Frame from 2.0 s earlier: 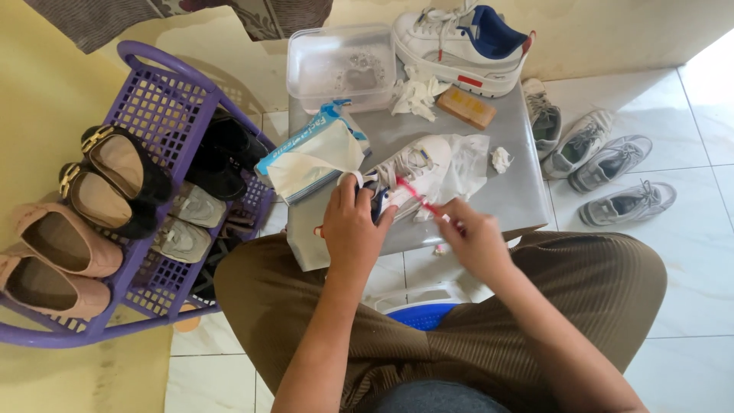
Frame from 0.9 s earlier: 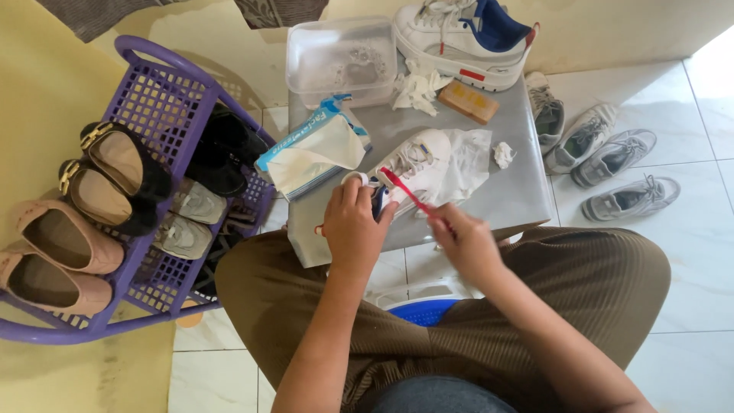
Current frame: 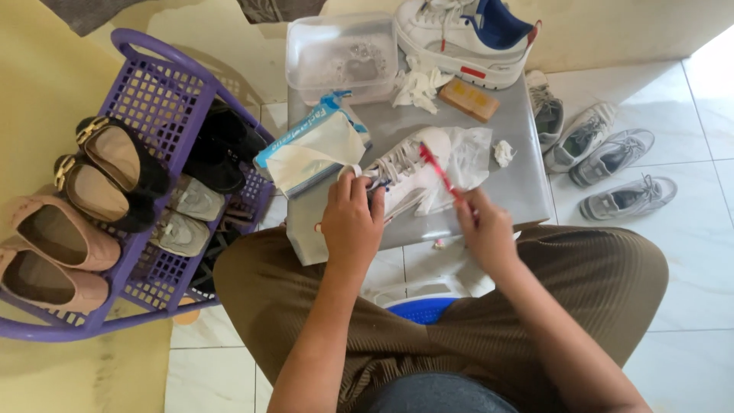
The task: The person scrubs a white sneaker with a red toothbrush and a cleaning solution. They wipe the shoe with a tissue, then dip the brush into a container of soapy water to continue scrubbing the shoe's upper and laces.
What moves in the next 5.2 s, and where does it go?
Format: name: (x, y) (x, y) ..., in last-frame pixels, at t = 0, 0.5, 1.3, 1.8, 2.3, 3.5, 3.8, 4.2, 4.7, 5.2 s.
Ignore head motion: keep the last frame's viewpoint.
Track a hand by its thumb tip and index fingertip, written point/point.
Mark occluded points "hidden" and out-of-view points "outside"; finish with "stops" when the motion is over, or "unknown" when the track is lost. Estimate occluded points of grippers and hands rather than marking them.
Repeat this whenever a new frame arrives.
red toothbrush: (444, 178) (419, 203) (433, 200) (444, 198) (421, 219) (425, 209) (467, 189) (458, 196) stops
small crumpled tissue wad: (502, 153) (502, 153) (502, 153) (502, 153) (502, 153) (502, 153) (502, 153) (502, 153) (453, 163) (400, 196)
left hand: (383, 190)/(367, 186) (375, 191)/(365, 183) (371, 198)/(366, 186) (376, 202)/(365, 182) (378, 203)/(365, 177) (377, 206)/(366, 175) (374, 203)/(369, 176) (381, 218)/(381, 200) (381, 217)/(381, 207) (379, 218)/(379, 207)
right hand: (458, 206)/(457, 200) (429, 228)/(431, 225) (435, 227)/(438, 222) (451, 221)/(450, 214) (440, 242)/(440, 246) (433, 231)/(435, 235) (471, 208)/(480, 208) (492, 183)/(489, 173) (453, 170)/(453, 154) (401, 198)/(398, 197)

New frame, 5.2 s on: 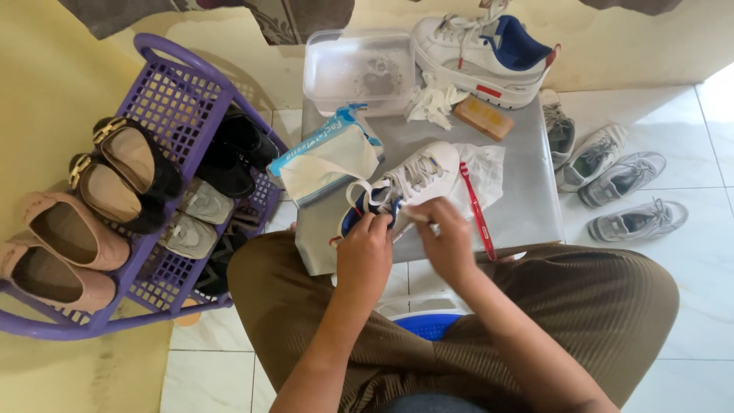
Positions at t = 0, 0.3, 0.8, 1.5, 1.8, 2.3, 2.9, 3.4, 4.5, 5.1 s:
small crumpled tissue wad: (413, 213) (452, 181) (404, 215) (450, 183) (445, 191) (460, 158) (435, 153) (426, 143) (473, 184) (504, 189)
right hand: (412, 214)/(410, 213) (450, 184)/(450, 177) (407, 216)/(406, 216) (454, 186)/(452, 177) (441, 194)/(444, 188) (459, 163)/(462, 155) (441, 160)/(437, 155) (433, 145)/(431, 141) (473, 178)/(472, 174) (512, 190)/(509, 184)

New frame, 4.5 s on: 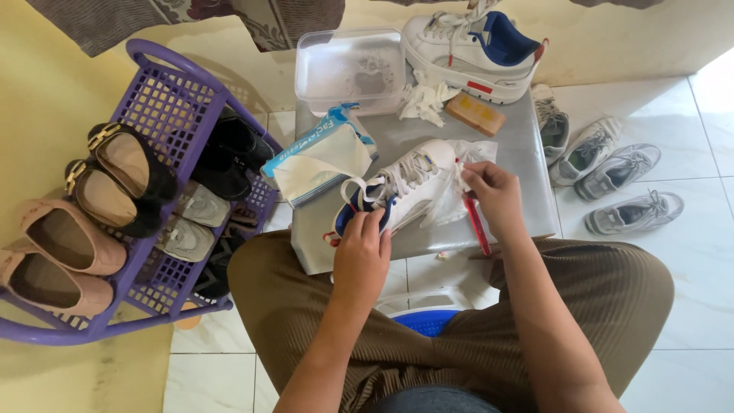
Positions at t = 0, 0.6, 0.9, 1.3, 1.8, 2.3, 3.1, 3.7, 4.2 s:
white sneaker: (400, 186) (399, 181) (401, 181) (402, 186) (410, 179) (428, 128) (453, 114) (460, 122) (447, 137)
small crumpled tissue wad: (464, 179) (495, 185) (491, 185) (488, 185) (488, 189) hidden hidden hidden hidden
left hand: (386, 230)/(384, 212) (379, 223)/(371, 216) (395, 232)/(378, 224) (391, 235)/(380, 222) (391, 203)/(373, 199) (383, 176)/(378, 182) (384, 148)/(373, 125) (335, 147)/(342, 128) (355, 175)/(355, 151)
right hand: (465, 173)/(464, 169) (503, 184)/(501, 179) (500, 185)/(498, 177) (495, 186)/(493, 181) (497, 184)/(494, 182) (483, 195)/(460, 151) (434, 206)/(505, 137) (493, 165)/(516, 170) (508, 159)/(575, 104)

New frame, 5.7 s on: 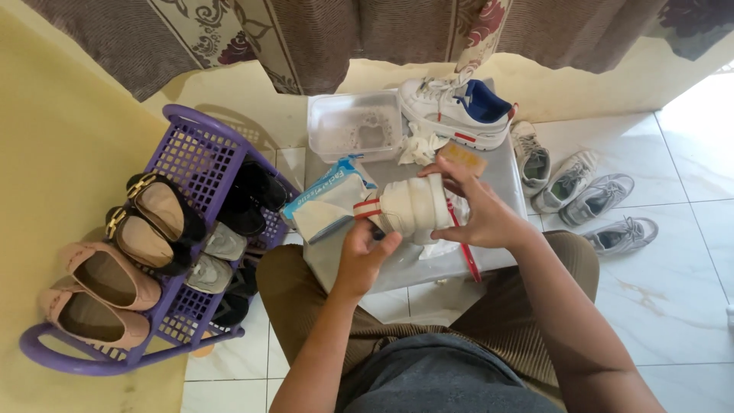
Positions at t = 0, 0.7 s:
white sneaker: (407, 209) (367, 206)
left hand: (402, 236)/(394, 213) (368, 227)/(344, 202)
right hand: (432, 237)/(438, 154) (427, 237)/(432, 208)

